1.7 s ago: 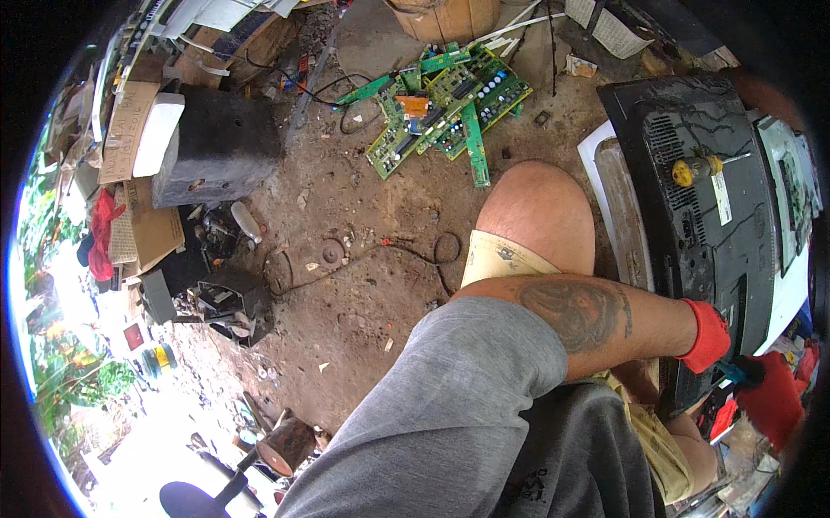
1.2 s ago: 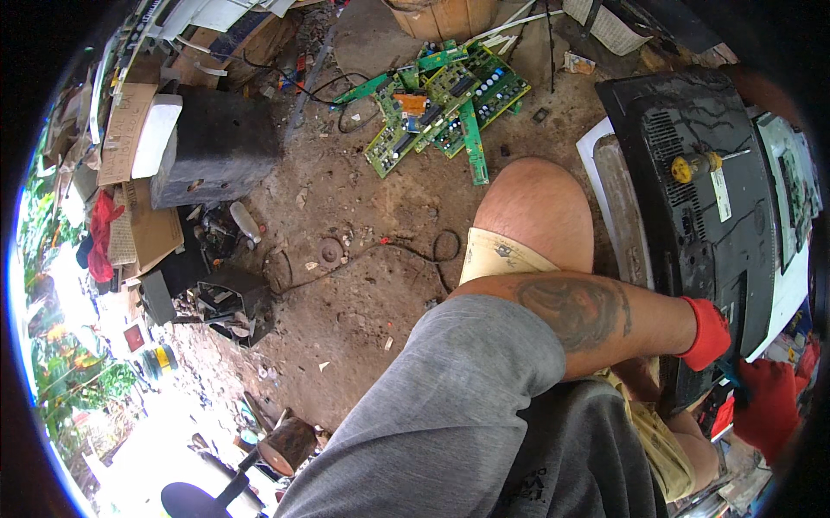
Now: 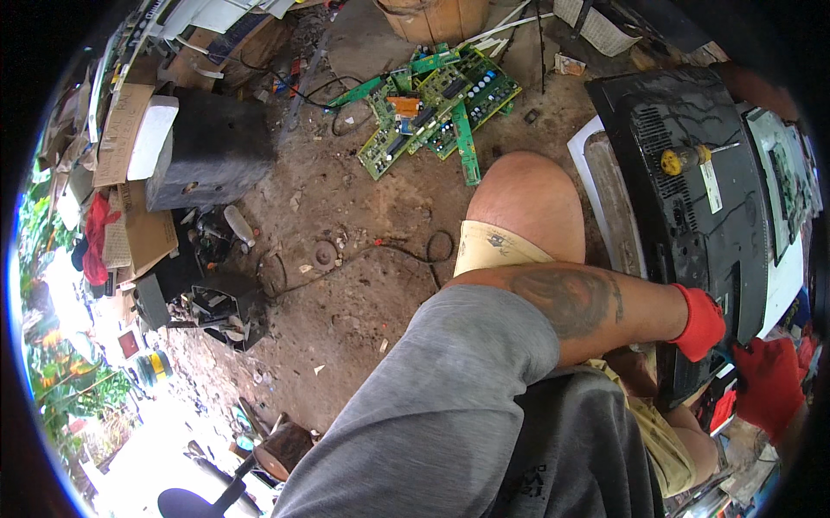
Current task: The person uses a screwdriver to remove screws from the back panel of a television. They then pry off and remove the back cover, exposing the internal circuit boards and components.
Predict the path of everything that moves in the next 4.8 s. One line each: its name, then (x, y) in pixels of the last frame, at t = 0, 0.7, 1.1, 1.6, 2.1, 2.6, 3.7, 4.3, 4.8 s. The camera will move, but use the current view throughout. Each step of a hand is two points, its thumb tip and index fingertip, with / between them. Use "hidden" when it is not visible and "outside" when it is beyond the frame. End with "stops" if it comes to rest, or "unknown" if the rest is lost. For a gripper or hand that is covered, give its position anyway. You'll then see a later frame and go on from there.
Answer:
right hand: (743, 383)/(743, 349) (740, 377)/(751, 347) (743, 391)/(742, 355) (739, 379)/(743, 358) (739, 388)/(742, 360) (750, 360)/(744, 350) (741, 386)/(742, 356) (747, 398)/(752, 366) (744, 394)/(766, 358)

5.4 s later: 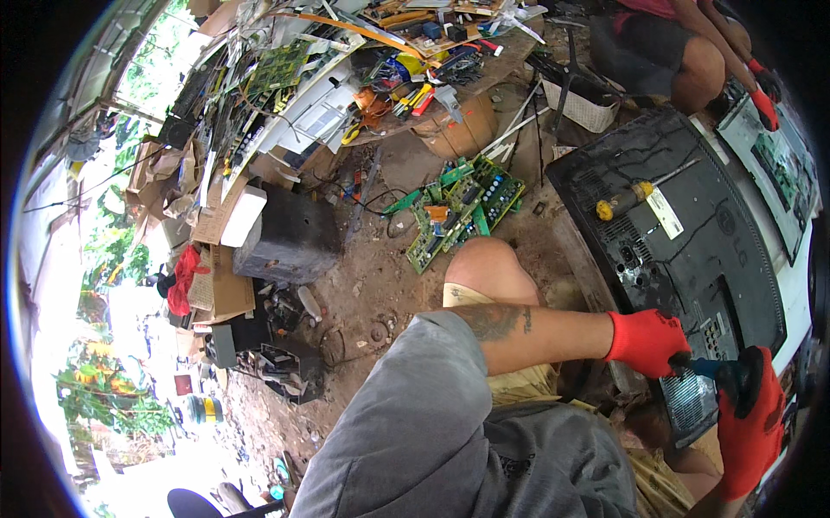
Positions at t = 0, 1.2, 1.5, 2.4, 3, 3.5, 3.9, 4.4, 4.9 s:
left hand: (669, 377)/(672, 363) (620, 363)/(646, 344) (644, 350)/(658, 339) (649, 365)/(671, 346) (643, 360)/(664, 333) (656, 365)/(676, 339) (648, 359)/(667, 337) stops
right hand: (729, 405)/(754, 355) (692, 394)/(710, 351) (693, 391)/(715, 345) (686, 387)/(714, 337) (686, 386)/(721, 336) (690, 382)/(723, 328) (695, 381)/(725, 331) (694, 374)/(728, 325) (698, 371)/(729, 324)

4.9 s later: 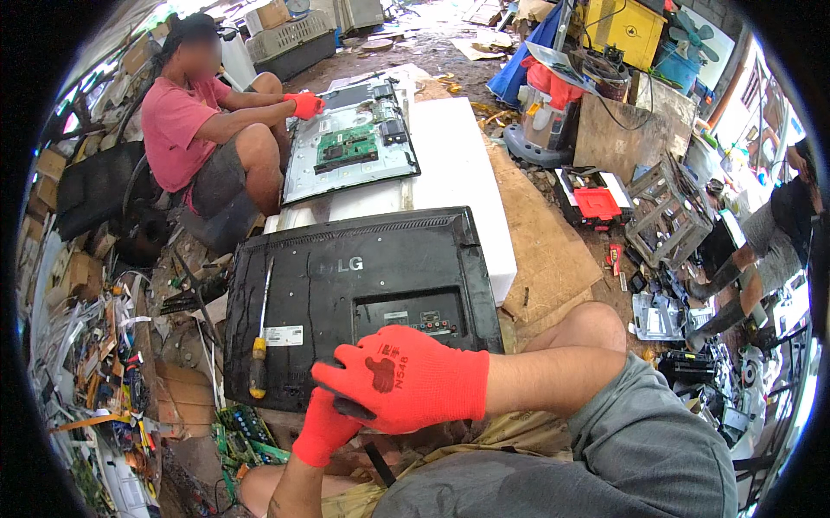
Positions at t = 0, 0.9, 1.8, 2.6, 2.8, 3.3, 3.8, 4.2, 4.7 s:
left hand: (380, 408)/(370, 388) (383, 404)/(373, 388) (378, 402)/(371, 395) (370, 405)/(357, 380) (374, 404)/(359, 378) (367, 407)/(338, 366) (374, 405)/(361, 374) (378, 406)/(366, 379) (375, 412)/(363, 381)
right hand: (361, 413)/(329, 374) (365, 408)/(343, 373) (358, 407)/(334, 368) (363, 413)/(324, 384) (358, 411)/(323, 373) (353, 410)/(322, 372) (370, 400)/(318, 395) (371, 413)/(321, 408) (369, 424)/(319, 407)

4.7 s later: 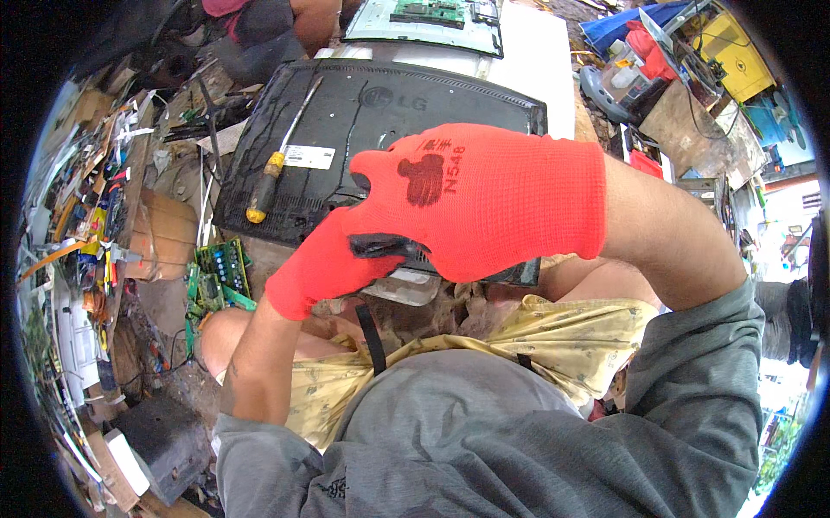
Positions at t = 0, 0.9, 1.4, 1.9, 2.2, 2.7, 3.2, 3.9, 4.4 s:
blue-handled screwdriver: hidden (380, 246) (384, 247) (401, 233) (419, 215) (443, 202) (537, 128) (616, 187) (590, 257)
left hand: (404, 260)/(403, 217) (400, 268)/(405, 235) (398, 270)/(404, 241) (405, 272)/(404, 230) (400, 278)/(404, 227) (398, 273)/(399, 232) (330, 202)/(326, 175) (327, 194)/(327, 156) (437, 218)/(458, 181)
right hand: (417, 261)/(361, 218) (409, 264)/(368, 191) (406, 271)/(390, 185) (409, 262)/(393, 214) (420, 250)/(407, 210) (442, 237)/(433, 197) (513, 173)/(515, 119) (590, 204)/(601, 172) (575, 280)/(582, 242)

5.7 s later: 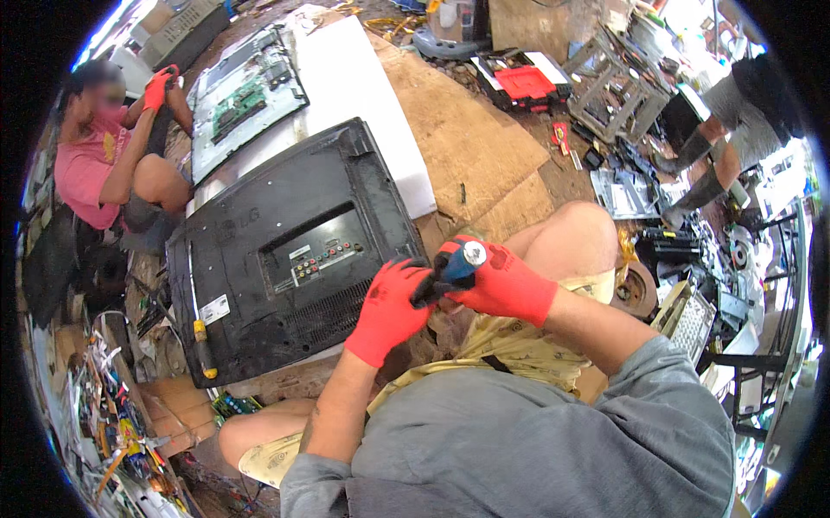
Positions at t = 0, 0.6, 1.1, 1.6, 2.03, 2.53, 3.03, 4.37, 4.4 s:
blue-handled screwdriver: (453, 269) (441, 283) (440, 279) (440, 272) (452, 275) (421, 268) (426, 269) (418, 272) (417, 272)
right hand: (447, 293)/(440, 264) (453, 302)/(439, 264) (449, 295)/(429, 265) (457, 282)/(435, 264) (474, 285)/(458, 261) (428, 294)/(410, 266) (438, 294)/(413, 265) (447, 301)/(412, 283) (447, 301)/(408, 287)

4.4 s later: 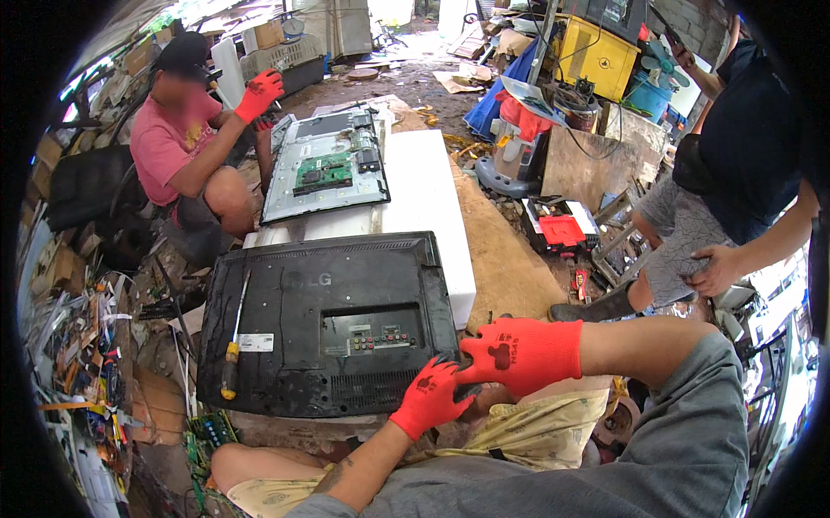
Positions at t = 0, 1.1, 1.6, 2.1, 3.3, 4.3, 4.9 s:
blue-handled screwdriver: (462, 370) (487, 377) (486, 378) (489, 374) (485, 365) stops
right hand: (491, 393)/(464, 378) (506, 380)/(511, 375) (510, 376)/(509, 367) (498, 374)/(517, 368) (504, 374)/(494, 349) (500, 378)/(480, 361) (500, 375)/(487, 353)

